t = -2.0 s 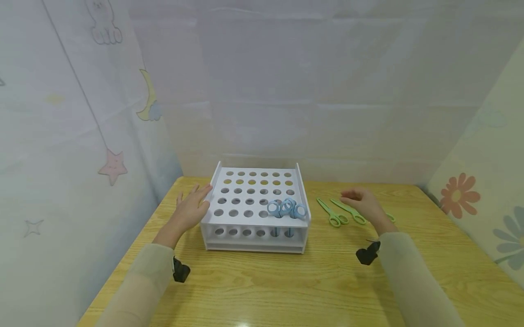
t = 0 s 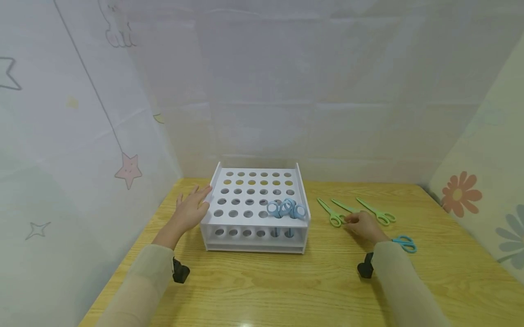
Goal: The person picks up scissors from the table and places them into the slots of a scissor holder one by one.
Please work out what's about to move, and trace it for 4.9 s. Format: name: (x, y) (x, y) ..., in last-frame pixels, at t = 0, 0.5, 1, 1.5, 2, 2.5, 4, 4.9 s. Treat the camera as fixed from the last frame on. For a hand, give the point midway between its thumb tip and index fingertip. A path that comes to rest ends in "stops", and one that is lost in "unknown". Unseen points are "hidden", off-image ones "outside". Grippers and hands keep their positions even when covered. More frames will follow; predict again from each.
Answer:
light green scissors: (332, 214) (332, 214) (333, 214) (335, 210) (338, 197) (339, 183) (312, 157) (294, 164)
right hand: (350, 225) (350, 227) (351, 227) (353, 217) (355, 204) (355, 190) (332, 166) (319, 167)

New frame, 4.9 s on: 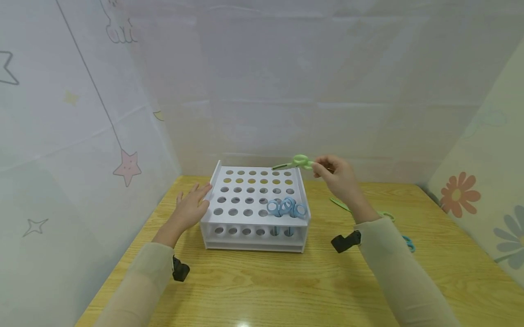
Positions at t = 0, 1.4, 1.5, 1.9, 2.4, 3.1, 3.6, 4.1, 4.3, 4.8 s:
light green scissors: (294, 163) (275, 186) (274, 186) (271, 189) (268, 193) (266, 200) (265, 204) (264, 206) stops
right hand: (319, 166) (296, 178) (294, 179) (289, 182) (284, 185) (281, 191) (278, 194) (278, 198) stops

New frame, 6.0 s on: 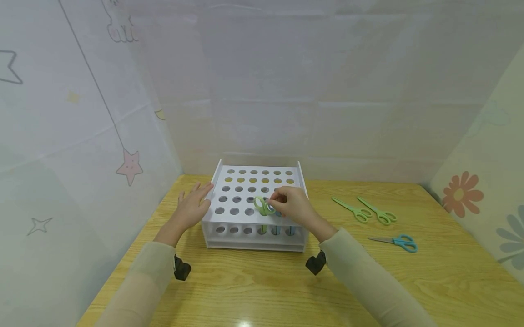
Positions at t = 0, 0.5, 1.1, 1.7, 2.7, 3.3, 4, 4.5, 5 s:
right hand: (274, 205) (279, 198) (294, 188) (311, 185) (339, 182) (357, 186) (379, 195) (390, 202) (399, 213)

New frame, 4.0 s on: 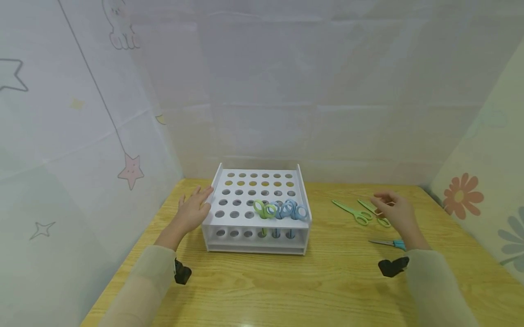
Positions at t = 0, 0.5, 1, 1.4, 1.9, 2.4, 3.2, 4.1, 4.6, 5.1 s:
teal-handled scissors with metal blades: (395, 243) (395, 243) (395, 243) (395, 243) (395, 243) (397, 244) (396, 243) (395, 238) (397, 226) (390, 208)
right hand: (379, 197) (390, 204) (399, 215) (404, 223) (409, 233) (411, 238) (412, 241) (413, 244) (413, 234) (408, 215)

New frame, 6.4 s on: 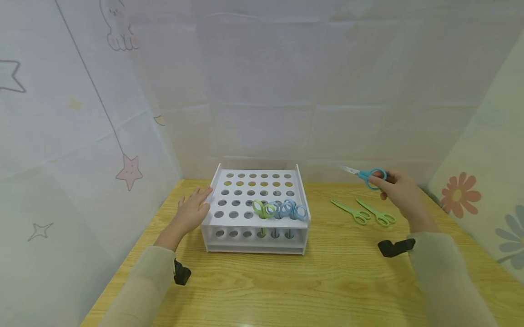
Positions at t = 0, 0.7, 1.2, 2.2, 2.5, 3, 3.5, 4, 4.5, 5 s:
teal-handled scissors with metal blades: (362, 174) (337, 165) (323, 165) (301, 168) (296, 170) (287, 173) (282, 175) (275, 181) (271, 185) (269, 189)
right hand: (378, 180) (353, 169) (339, 168) (317, 169) (311, 171) (303, 172) (296, 175) (288, 180) (284, 182) (281, 184)

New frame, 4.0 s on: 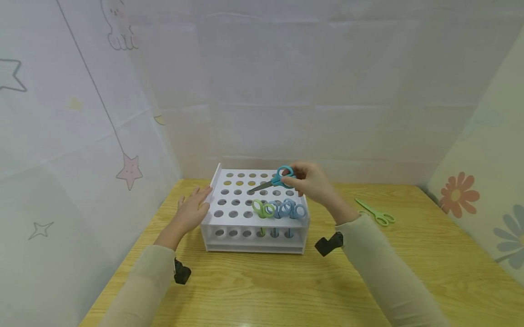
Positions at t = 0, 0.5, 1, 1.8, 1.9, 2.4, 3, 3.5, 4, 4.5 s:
teal-handled scissors with metal blades: (274, 181) (271, 185) (268, 188) (262, 196) (261, 196) (258, 199) (255, 203) (252, 206) (249, 209) (248, 212)
right hand: (288, 180) (284, 182) (280, 183) (272, 191) (271, 192) (267, 193) (264, 193) (260, 197) (256, 200) (254, 204)

